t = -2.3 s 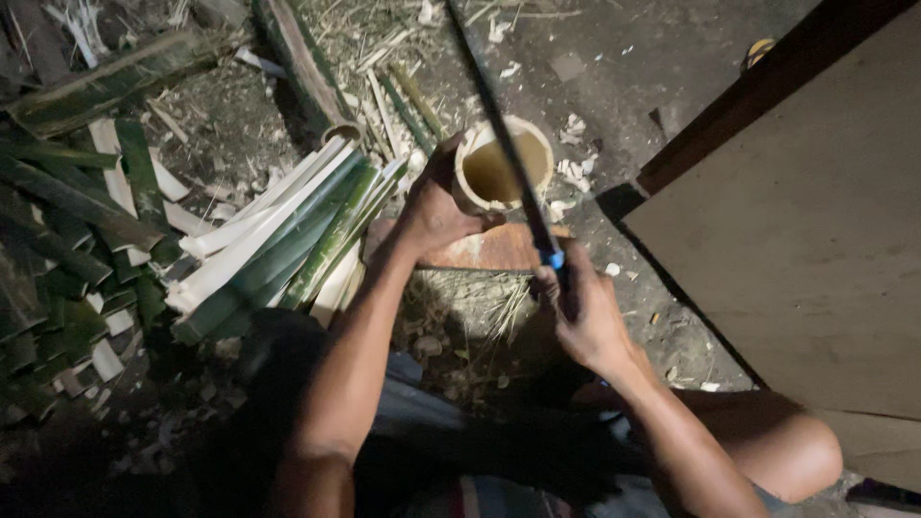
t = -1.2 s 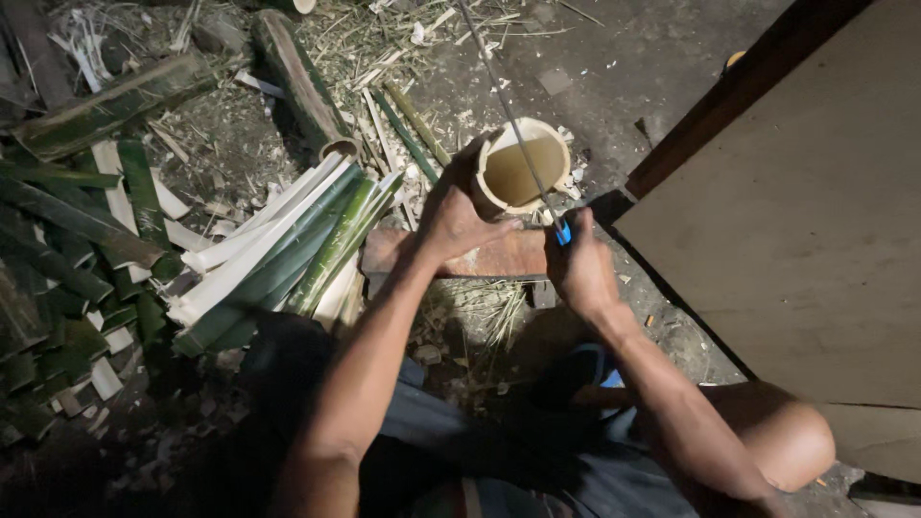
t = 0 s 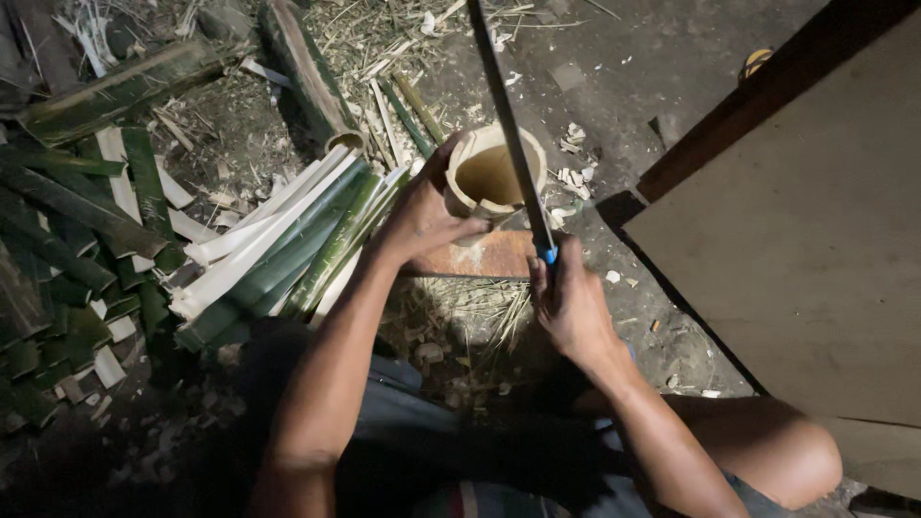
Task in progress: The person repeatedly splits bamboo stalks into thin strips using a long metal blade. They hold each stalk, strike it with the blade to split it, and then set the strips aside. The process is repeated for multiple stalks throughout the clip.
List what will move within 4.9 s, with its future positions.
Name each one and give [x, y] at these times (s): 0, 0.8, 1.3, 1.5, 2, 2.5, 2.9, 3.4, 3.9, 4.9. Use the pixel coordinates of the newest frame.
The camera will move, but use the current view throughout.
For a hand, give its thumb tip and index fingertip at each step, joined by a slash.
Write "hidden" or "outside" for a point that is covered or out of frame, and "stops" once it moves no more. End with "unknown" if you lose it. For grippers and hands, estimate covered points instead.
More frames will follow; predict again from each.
long machete with blue-collared handle: [515, 148] [531, 124] [511, 131] [526, 142] [511, 153] [503, 156] [510, 139] [517, 143] [518, 253] [506, 282]
yellowish-green bamboo section: [491, 181] [488, 172] [509, 166] [518, 173] [489, 186] [487, 181] [489, 172] [507, 167] [478, 159] [480, 216]
left hand: [487, 232]/[465, 134] [488, 227]/[442, 119] [531, 208]/[463, 151] [532, 225]/[468, 160] [493, 239]/[463, 143] [494, 226]/[473, 150] [494, 229]/[450, 132] [511, 209]/[471, 136] [503, 195]/[434, 148] [526, 191]/[528, 161]
right hand: [537, 261]/[556, 257] [543, 245]/[554, 232] [560, 237]/[577, 218] [552, 255]/[569, 242] [537, 278]/[550, 254] [542, 269]/[550, 245] [532, 255]/[547, 233] [529, 232]/[539, 219] [499, 295]/[503, 300] [486, 218]/[511, 191]

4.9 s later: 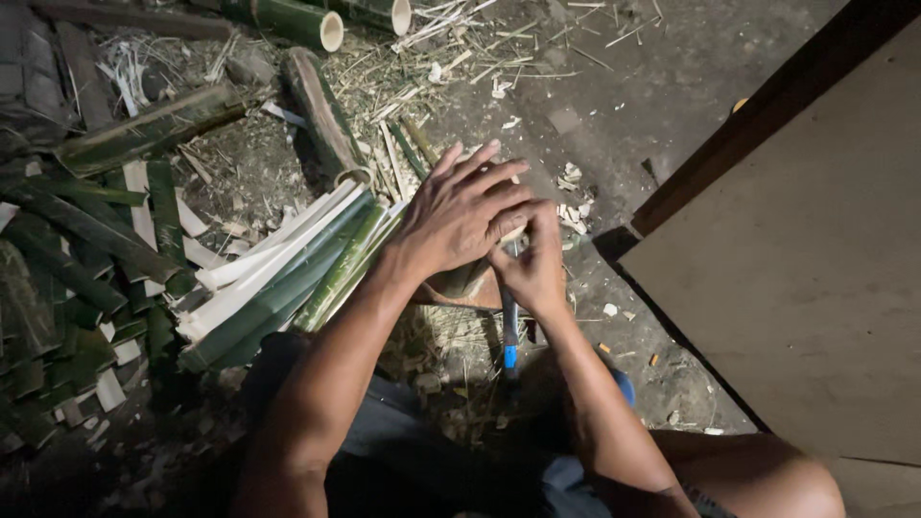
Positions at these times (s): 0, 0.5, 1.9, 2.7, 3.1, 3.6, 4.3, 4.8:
yellowish-green bamboo section: [479, 242] [473, 241] [413, 259] [418, 301] [455, 269] [434, 287] [463, 314] [484, 281]
left hand: [524, 219]/[526, 191] [516, 201]/[509, 193] [448, 221]/[448, 221] [348, 176]/[359, 178] [494, 191]/[484, 188] [417, 157]/[419, 164] [277, 208]/[277, 203] [459, 209]/[467, 220]
right hand: [486, 244]/[509, 219] [511, 307]/[542, 291] [589, 286]/[607, 272] [669, 297]/[688, 304] [511, 245]/[539, 213] [518, 280]/[563, 267] [671, 255]/[708, 273] [480, 260]/[500, 237]

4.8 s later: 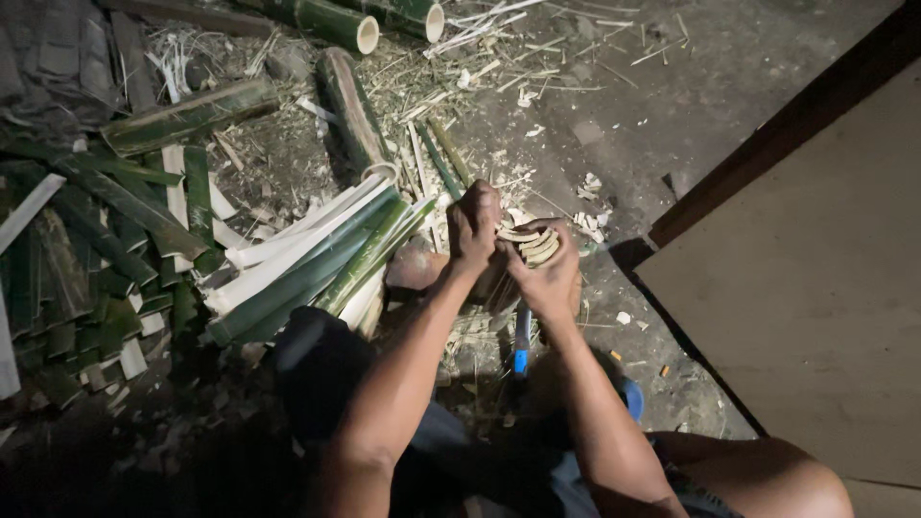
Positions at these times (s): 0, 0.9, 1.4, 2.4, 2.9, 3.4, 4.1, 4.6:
yellowish-green bamboo section: [518, 256] [516, 278] [388, 267] [382, 238] stops
green bamboo section with tan streak: [354, 112] [354, 112] [354, 112] [354, 112] [361, 108] [377, 79] [354, 89] [424, 111]
left hand: [488, 202]/[495, 214] [349, 138]/[350, 132] [433, 227]/[417, 192] [376, 191]/[376, 187] [366, 177]/[369, 181] [378, 213]/[362, 197] [382, 143]/[339, 95] [438, 176]/[428, 93]
right hand: [507, 249]/[528, 229] [674, 227]/[664, 225] [444, 218]/[468, 217] [388, 187]/[383, 185] [384, 170]/[386, 176] [431, 123]/[431, 125] [390, 124]/[399, 110] [467, 125]/[467, 101]

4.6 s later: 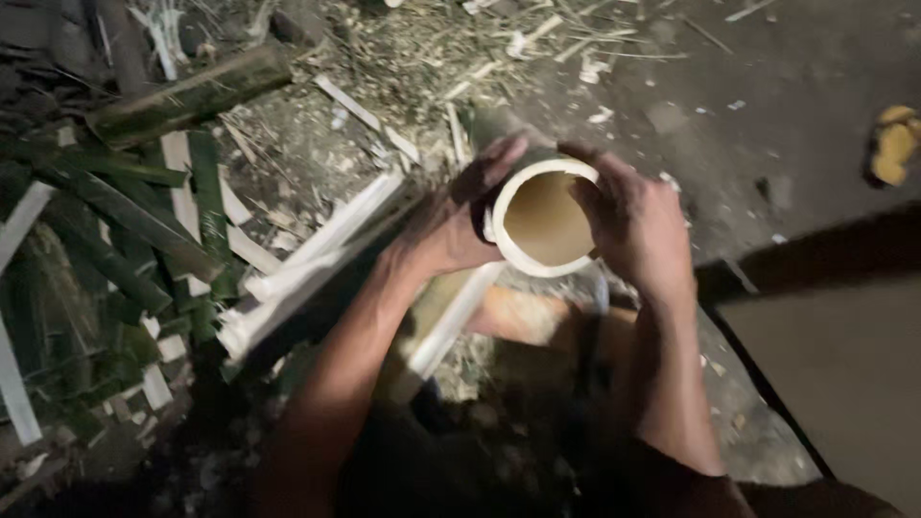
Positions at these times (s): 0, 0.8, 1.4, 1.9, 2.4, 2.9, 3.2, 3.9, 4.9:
long machete with blue-collared handle: hidden [591, 328] [710, 252] [692, 254] [645, 230] [731, 222] [713, 216] [675, 249] [669, 220]
green bamboo section with tan streak: [530, 194] [627, 241] [618, 253] [617, 250] [626, 260] [688, 259] [671, 257] [611, 259] [654, 258]
left hand: [528, 250]/[523, 147] [606, 277]/[595, 227] [610, 285]/[584, 192] [610, 287]/[578, 186] [613, 301]/[586, 204] [691, 288]/[675, 206] [675, 287]/[636, 214] [598, 293]/[593, 200] [651, 290]/[615, 204]
right hand: [580, 194]/[578, 156] [558, 373]/[580, 366] [659, 351]/[661, 334] [672, 363]/[675, 349] [621, 329]/[628, 326] [682, 315]/[681, 323] [685, 310]/[686, 298] [660, 359]/[676, 347] [664, 318]/[671, 309]

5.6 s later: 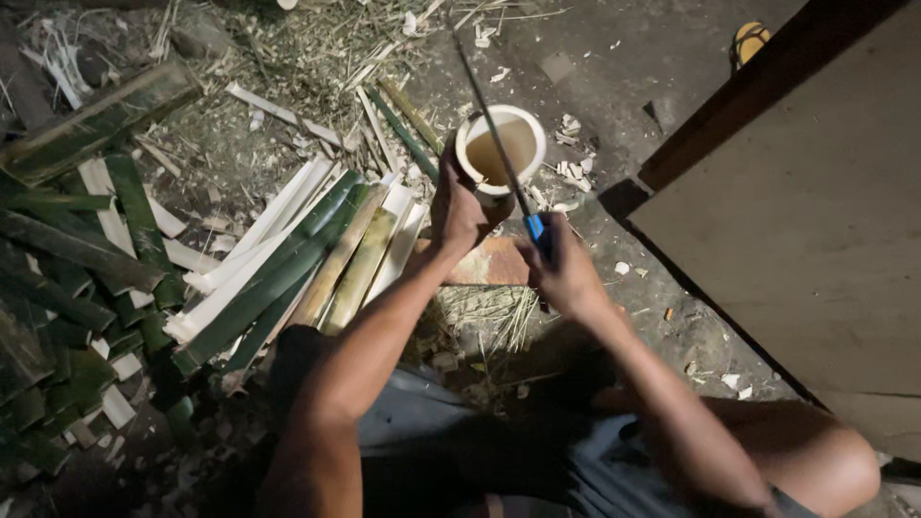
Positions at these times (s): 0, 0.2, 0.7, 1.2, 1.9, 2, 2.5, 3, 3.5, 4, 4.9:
long machete with blue-collared handle: [502, 152] [535, 153] [496, 144] [519, 148] [513, 158] [535, 142] [532, 137] [489, 173] [509, 161] [647, 134] [499, 145]
green bamboo section with tan streak: [492, 165] [506, 179] [481, 162] [501, 155] [498, 156] [522, 149] [526, 149] [478, 172] [492, 180] [486, 174] [482, 162]
left hand: [523, 200]/[460, 134] [519, 222]/[481, 136] [495, 203]/[444, 126] [512, 202]/[460, 128] [504, 195]/[485, 116] [522, 185]/[494, 112] [533, 182]/[497, 116] [478, 219]/[440, 156] [495, 226]/[461, 143] [499, 216]/[460, 139] [504, 204]/[440, 125]
right hand: [526, 252]/[544, 235] [551, 256]/[561, 234] [519, 234]/[528, 225] [540, 225]/[547, 217] [505, 241]/[507, 240] [536, 235]/[536, 239] [559, 210]/[565, 204] [505, 279]/[512, 262] [528, 262]/[545, 244] [578, 250]/[590, 243] [502, 238]/[515, 245]

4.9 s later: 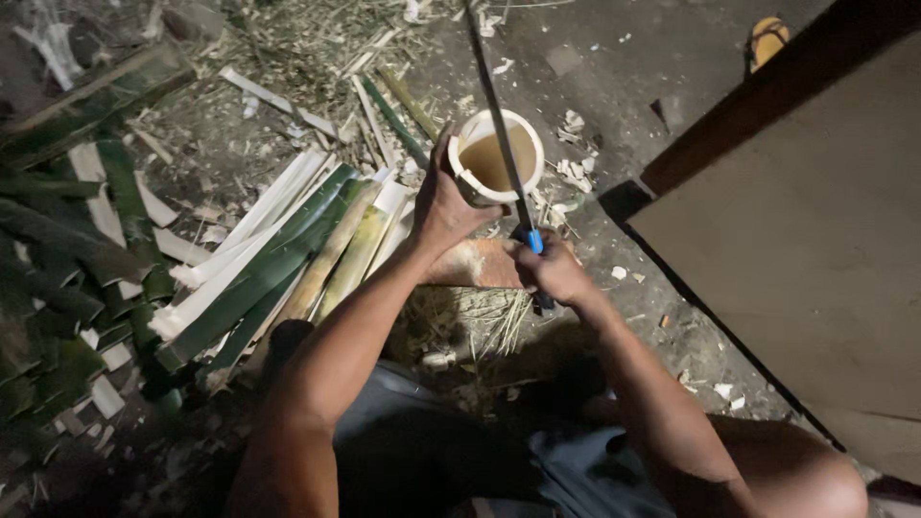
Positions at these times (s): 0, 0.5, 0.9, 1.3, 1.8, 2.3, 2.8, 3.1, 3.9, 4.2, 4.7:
long machete with blue-collared handle: [507, 150] [517, 153] [503, 155] [532, 157] [500, 142] [499, 156] [516, 152] [514, 157] [523, 150] [508, 149] [506, 161]
left hand: [509, 212]/[446, 129] [531, 203]/[459, 131] [476, 215]/[464, 118] [467, 213]/[461, 125] [510, 220]/[463, 129] [508, 205]/[445, 139] [503, 230]/[432, 134] [493, 215]/[465, 128] [497, 222]/[458, 119] [512, 222]/[452, 144] [524, 212]/[467, 140]
right hand: [506, 246]/[518, 253] [534, 258]/[548, 234] [526, 259]/[542, 240] [536, 252]/[533, 250] [529, 236]/[529, 235] [514, 259]/[531, 235] [539, 254]/[552, 256] [547, 270]/[550, 252] [532, 238]/[541, 228] [525, 234]/[533, 227] [519, 266]/[539, 248]

